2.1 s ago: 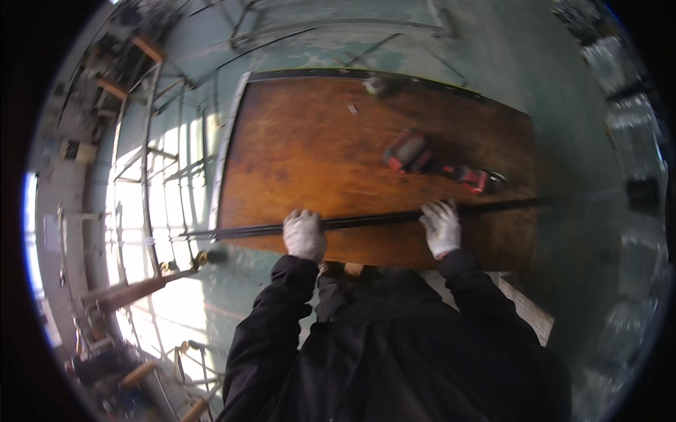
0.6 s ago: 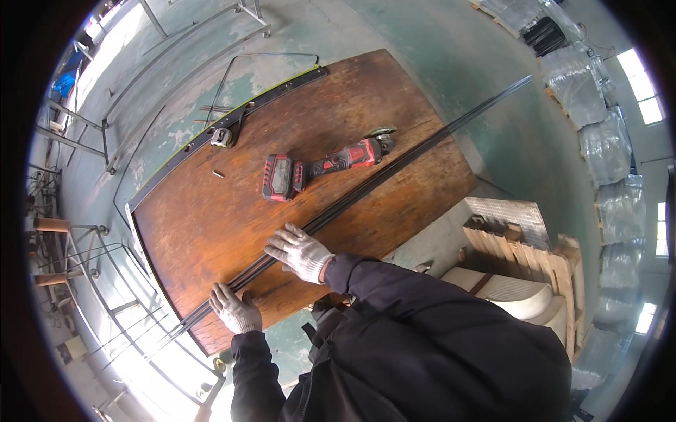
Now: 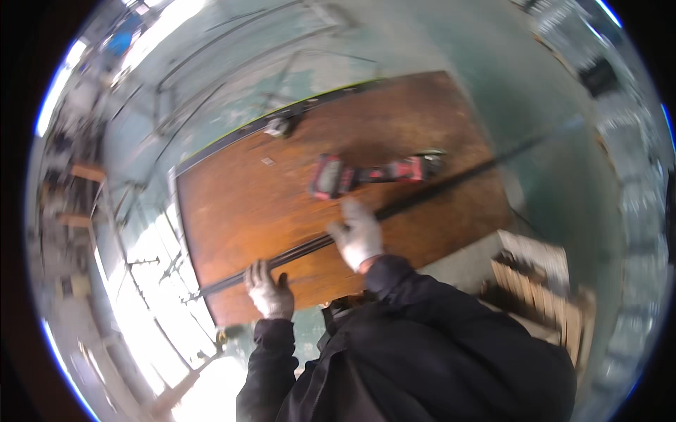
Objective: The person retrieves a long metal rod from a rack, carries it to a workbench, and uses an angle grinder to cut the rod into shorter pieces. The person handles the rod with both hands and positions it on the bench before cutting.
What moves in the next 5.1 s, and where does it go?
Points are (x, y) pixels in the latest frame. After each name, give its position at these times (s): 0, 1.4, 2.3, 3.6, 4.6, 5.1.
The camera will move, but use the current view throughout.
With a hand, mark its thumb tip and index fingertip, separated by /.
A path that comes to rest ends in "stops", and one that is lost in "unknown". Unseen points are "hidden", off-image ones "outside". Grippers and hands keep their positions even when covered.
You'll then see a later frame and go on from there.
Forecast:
red and black angle grinder: (378, 173) (487, 283) (539, 168) (587, 141) (579, 128) (582, 127)
bundle of long dark metal rods: (327, 239) (298, 172) (298, 172) (574, 130) (569, 126) (569, 127)
left hand: (282, 277)/(265, 261) (491, 339)/(479, 273) (540, 189)/(531, 180) (580, 158)/(568, 153) (572, 143)/(560, 134) (574, 142)/(564, 136)
right hand: (336, 223)/(344, 206) (467, 312)/(467, 274) (559, 246)/(559, 248) (575, 116)/(574, 122) stops

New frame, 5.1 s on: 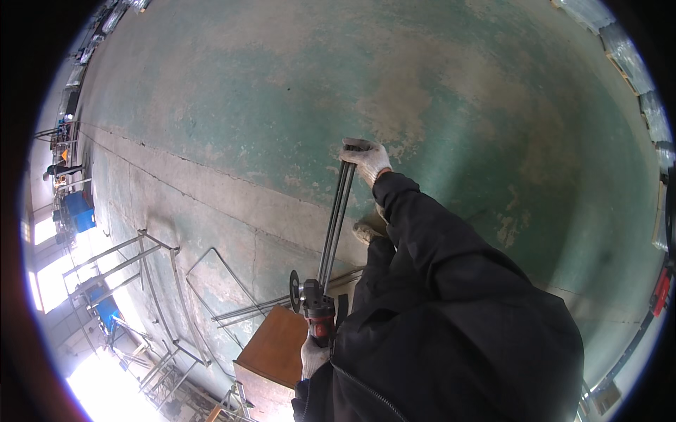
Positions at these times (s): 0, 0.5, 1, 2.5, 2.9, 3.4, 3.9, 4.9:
red and black angle grinder: (320, 327) (321, 326) (321, 324) (323, 319) (324, 318) (338, 313) (320, 339) outside
bundle of long dark metal rods: (326, 269) (327, 268) (327, 268) (327, 264) (327, 263) (282, 363) stops
left hand: (335, 338)/(322, 330) (334, 337)/(320, 329) (333, 335)/(322, 329) (329, 333)/(324, 327) (331, 333)/(323, 328) (354, 332)/(343, 319) (347, 352)/(339, 346) outside
right hand: (345, 151)/(345, 141) (345, 152)/(345, 140) (344, 152)/(347, 139) (344, 154)/(349, 139) (345, 154)/(350, 137) (363, 206)/(362, 204) (335, 349)/(325, 341) outside

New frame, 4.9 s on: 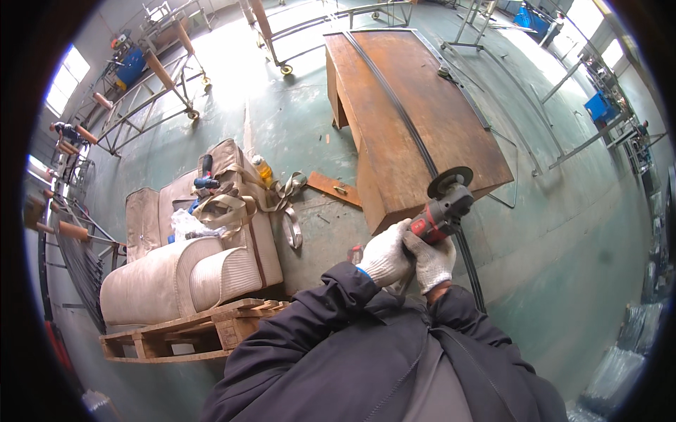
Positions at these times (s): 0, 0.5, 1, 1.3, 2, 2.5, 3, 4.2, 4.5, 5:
red and black angle grinder: (427, 227) (327, 182) (259, 138) (247, 112) (256, 42) (271, 22) (280, 10) outside outside outside
bundle of long dark metal rods: (399, 109) (399, 109) (399, 109) (399, 109) (399, 109) (333, 15) (332, 22) (341, 18) stops
left hand: (417, 250)/(417, 225) (338, 206)/(329, 189) (262, 153)/(260, 146) (252, 123)/(249, 119) (257, 45)/(256, 46) (265, 25)/(267, 26) (274, 10)/(279, 14) outside outside outside
right hand: (406, 236)/(421, 220) (329, 203)/(337, 189) (343, 110)/(351, 108) (352, 94)/(360, 93) (324, 21)/(330, 18) (330, 16)/(339, 16) (329, 19)/(334, 25) outside outside outside

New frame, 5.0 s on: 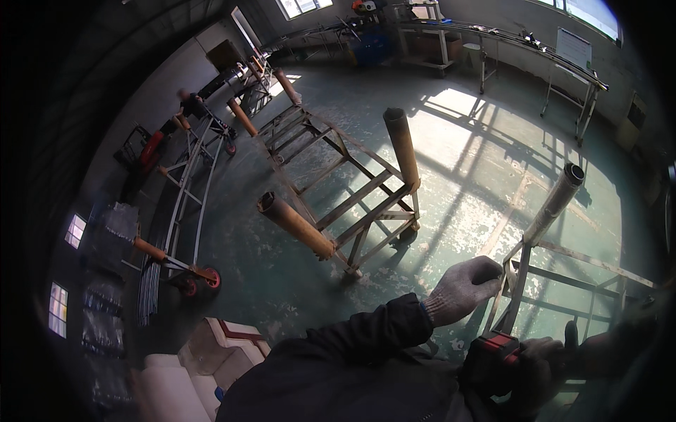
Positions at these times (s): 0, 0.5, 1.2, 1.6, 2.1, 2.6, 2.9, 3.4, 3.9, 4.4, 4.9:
red and black angle grinder: (565, 361) (544, 215) (573, 145) (610, 169) (633, 203) (639, 236) (638, 243) (660, 268) hidden hidden hidden
left hand: (501, 289)/(503, 276) (474, 196)/(472, 195) (519, 127)/(519, 130) (576, 127)/(577, 131) (581, 141)/(581, 144) (627, 173)/(628, 176) (656, 190)/(656, 192) (665, 219)/(665, 219) unknown
right hand: (541, 352)/(546, 344) (529, 215)/(536, 205) (560, 133)/(566, 140) (605, 155)/(608, 164) (628, 192)/(629, 201) (635, 223)/(634, 230) (636, 232)/(633, 236) (661, 257)/(658, 260) (666, 264)/(663, 261) unknown

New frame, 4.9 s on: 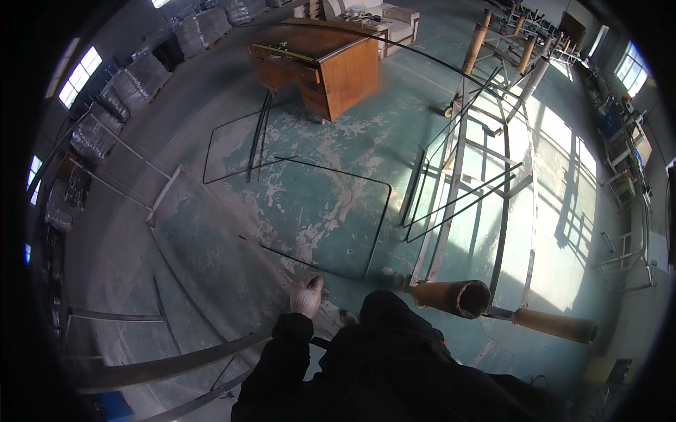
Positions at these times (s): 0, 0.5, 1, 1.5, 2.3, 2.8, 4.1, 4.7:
red and black angle grinder: (465, 288) (441, 230) (412, 171) (406, 118) (424, 88) (423, 88) (430, 69) (432, 80)
bundle of long dark metal rods: (354, 32) (354, 32) (354, 32) (354, 32) (391, 63) (391, 65) (393, 68) (390, 71)
left hand: (320, 278)/(321, 279) (328, 140)/(328, 142) (355, 58)/(355, 60) (388, 35)/(388, 35) (401, 51)/(405, 52) (401, 52)/(404, 56) (402, 53)/(401, 56) (400, 59)/(399, 64)
right hand: (439, 351)/(446, 351) (400, 283)/(408, 287) (397, 180)/(405, 185) (389, 118)/(398, 125) (412, 83)/(417, 89) (408, 81)/(412, 88) (420, 63)/(422, 71) (419, 73)/(426, 82)

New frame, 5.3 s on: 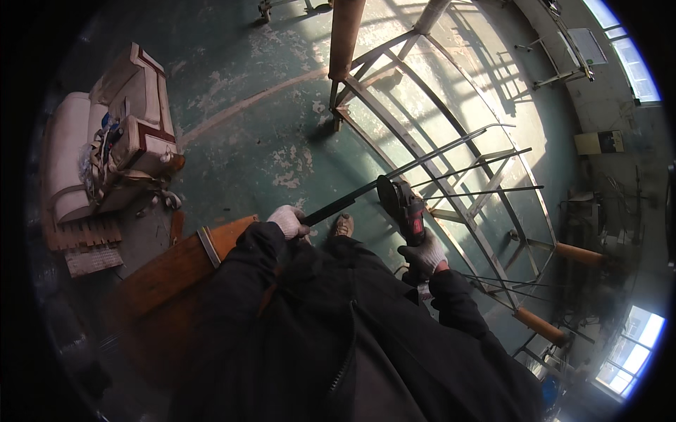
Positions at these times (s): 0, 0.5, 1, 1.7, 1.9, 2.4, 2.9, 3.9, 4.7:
red and black angle grinder: (413, 224) (401, 226) (402, 222) (401, 221) stops

